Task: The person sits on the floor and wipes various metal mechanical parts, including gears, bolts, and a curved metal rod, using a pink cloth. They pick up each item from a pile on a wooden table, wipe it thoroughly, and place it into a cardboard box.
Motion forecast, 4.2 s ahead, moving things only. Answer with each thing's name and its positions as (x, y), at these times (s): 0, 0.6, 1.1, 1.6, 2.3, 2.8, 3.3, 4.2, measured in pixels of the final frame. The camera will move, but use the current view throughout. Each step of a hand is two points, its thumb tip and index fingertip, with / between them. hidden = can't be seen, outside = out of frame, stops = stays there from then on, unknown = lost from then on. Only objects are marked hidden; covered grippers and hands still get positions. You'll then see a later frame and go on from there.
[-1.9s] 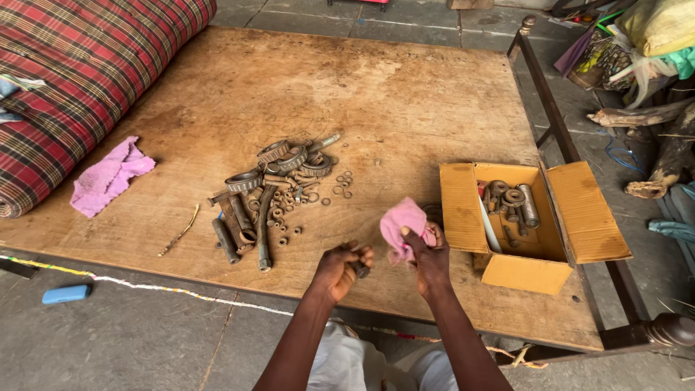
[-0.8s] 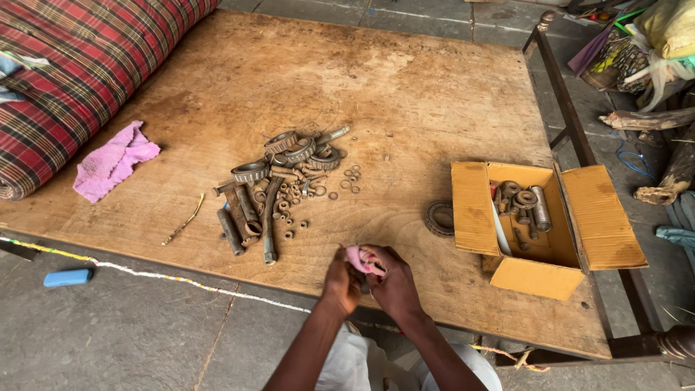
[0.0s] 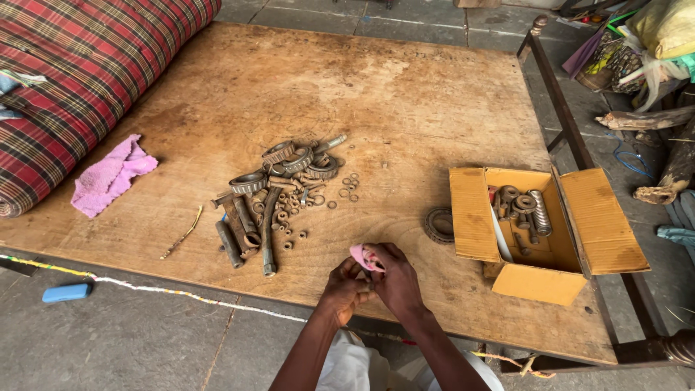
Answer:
crumpled pink cloth with red marks: (366, 257) (363, 240) (358, 250) (355, 264) (373, 247) stops
rusty steel bolt: (364, 283) (354, 256) (347, 257) (353, 242) (361, 254) (361, 262) stops
left hand: (370, 281)/(370, 256) (357, 261)/(356, 243) (355, 264)/(354, 242) (359, 267)/(361, 251) (359, 265)/(364, 252) (358, 263)/(360, 250) (350, 257)/(353, 250) (356, 257)/(363, 250)
right hand: (377, 273)/(368, 246) (379, 254)/(370, 227) (364, 266)/(352, 237) (367, 282)/(350, 254) (374, 259)/(370, 230) (370, 261)/(364, 235) (368, 261)/(363, 235) (377, 265)/(367, 241)

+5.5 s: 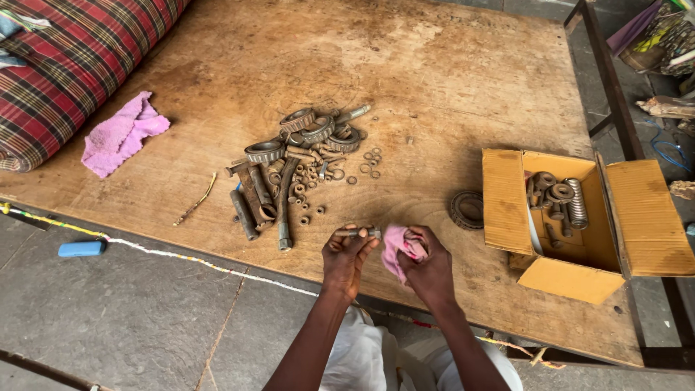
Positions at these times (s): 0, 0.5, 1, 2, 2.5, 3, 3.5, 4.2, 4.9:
crumpled pink cloth with red marks: (402, 248) (393, 249) (397, 245) (406, 236) (389, 230) (400, 240) (390, 226) (360, 223) (360, 223)
rusty steel bolt: (357, 232) (356, 233) (356, 233) (363, 238) (374, 246) (364, 230) (348, 226) (398, 241) (556, 220)
left hand: (364, 233)/(359, 228) (368, 238)/(363, 230) (367, 235)/(357, 231) (369, 241)/(363, 227) (379, 245)/(383, 232) (371, 235)/(370, 221) (355, 231)/(354, 223) (400, 250)/(402, 239) (390, 254)/(392, 241)
right hand: (399, 253)/(407, 228) (391, 258)/(395, 229) (398, 253)/(408, 225) (405, 245)/(414, 217) (397, 246)/(386, 221) (404, 245)/(394, 220) (396, 238)/(394, 210) (404, 263)/(409, 254) (545, 220)/(550, 219)

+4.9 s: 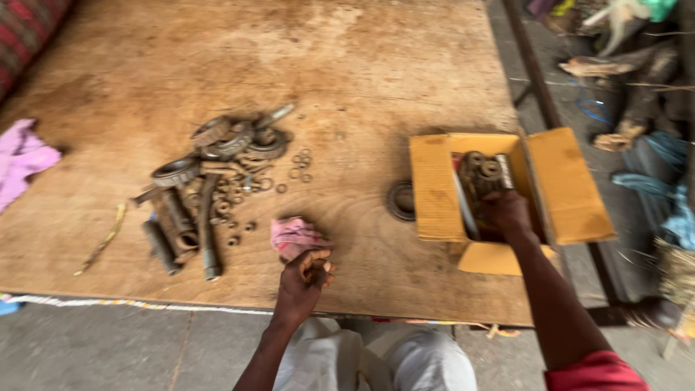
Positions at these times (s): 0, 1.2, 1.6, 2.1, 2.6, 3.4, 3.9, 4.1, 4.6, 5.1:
crumpled pink cloth with red marks: (295, 236) (284, 232) (284, 231) (292, 234) (273, 257) (280, 272) (299, 271) (280, 283) (282, 280) (309, 272)
short brass-colored metal fitting: hidden hidden hidden (197, 203) (263, 263) (265, 265) (279, 262) (269, 264) (275, 261) (287, 260)
left hand: (326, 268)/(328, 253) (196, 188)/(186, 190) (202, 192)/(194, 198) (183, 190)/(194, 175) (274, 265)/(273, 244) (278, 276)/(269, 252) (286, 273)/(284, 254) (284, 275)/(279, 251) (288, 276)/(284, 252) (296, 279)/(284, 241)
right hand: (480, 201)/(485, 200) (293, 253)/(288, 225) (294, 253)/(289, 222) (298, 247)/(293, 231) (284, 278)/(281, 241) (312, 303)/(276, 272) (313, 294)/(291, 259) (302, 307)/(274, 279) (308, 303)/(275, 273) (301, 283)/(297, 252)

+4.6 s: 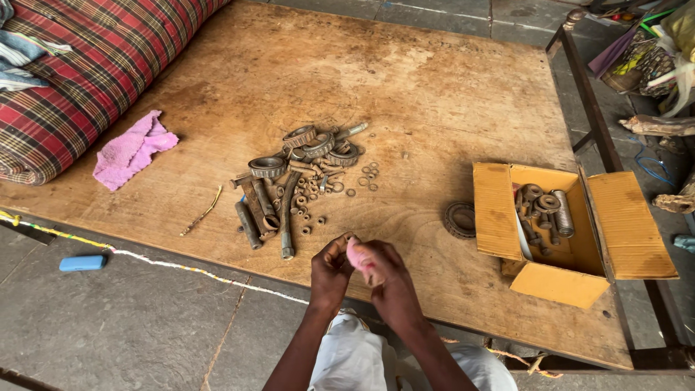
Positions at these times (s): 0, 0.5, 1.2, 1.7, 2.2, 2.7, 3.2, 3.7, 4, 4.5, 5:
crumpled pink cloth with red marks: (359, 257) (382, 256) (378, 250) (380, 249) (391, 241) (387, 243) (371, 255) (381, 249) (385, 248) (374, 257) (381, 251)
short brass-colored metal fitting: (350, 243) (359, 245) (358, 252) (354, 246) (367, 248) (362, 252) (352, 256) (359, 250) (360, 250) (353, 250) (360, 248)
right hand: (380, 281)/(359, 247) (375, 263)/(377, 234) (385, 257)/(375, 238) (388, 259)/(377, 236) (394, 260)/(386, 228) (396, 261)/(383, 231) (383, 268)/(370, 244) (390, 264)/(377, 238) (399, 269)/(384, 238) (389, 279)/(372, 250) (384, 266)/(384, 237)

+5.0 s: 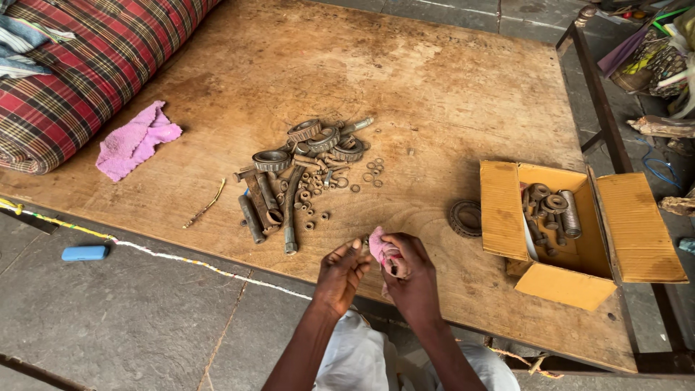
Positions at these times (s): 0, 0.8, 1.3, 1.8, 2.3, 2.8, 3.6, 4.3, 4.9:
crumpled pink cloth with red marks: (383, 249) (384, 251) (375, 255) (382, 255) (380, 251) (388, 263) (402, 265) (380, 255) (388, 255)
short brass-colored metal fitting: (363, 245) (363, 254) (360, 245) (365, 245) (363, 251) (363, 244) (374, 256) (360, 253) (367, 248)
left hand: (360, 246)/(365, 239) (369, 254)/(373, 245) (359, 259)/(362, 242) (367, 259)/(369, 234) (371, 257)/(373, 241) (370, 256)/(363, 231) (377, 267)/(376, 234) (371, 265)/(364, 241) (376, 261)/(372, 237)
right hand: (386, 264)/(387, 235) (396, 273)/(382, 240) (377, 279)/(367, 255) (388, 280)/(379, 246) (380, 266)/(380, 233) (379, 261)/(380, 238) (396, 255)/(396, 249) (382, 269)/(384, 243) (388, 266)/(385, 239)

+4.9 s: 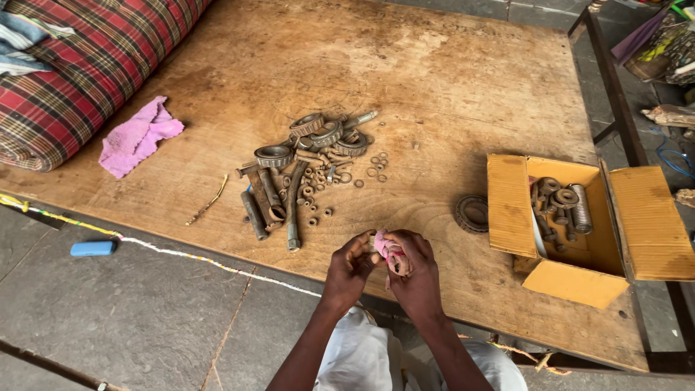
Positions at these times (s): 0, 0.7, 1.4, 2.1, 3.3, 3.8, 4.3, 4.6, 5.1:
crumpled pink cloth with red marks: (390, 252) (390, 256) (401, 251) (397, 247) (382, 223) (382, 228) (382, 228) (382, 228) (375, 215)
short brass-colored metal fitting: (369, 244) (356, 236) (379, 245) (378, 246) (366, 240) (491, 253) (591, 243) (572, 242) (572, 242)
left hand: (378, 258)/(374, 233) (356, 247)/(352, 226) (384, 260)/(378, 236) (381, 258)/(379, 237) (370, 246)/(369, 233) (475, 266)/(477, 253) (448, 259)/(451, 256) (340, 201)/(345, 202) (322, 169)/(319, 168)
right hand: (390, 264)/(387, 235) (387, 266)/(384, 247) (395, 251)/(398, 229) (396, 251)/(398, 227) (389, 241)/(384, 203) (498, 267)/(494, 241) (585, 230)/(589, 216) (431, 236)/(431, 215) (374, 241)/(372, 213)

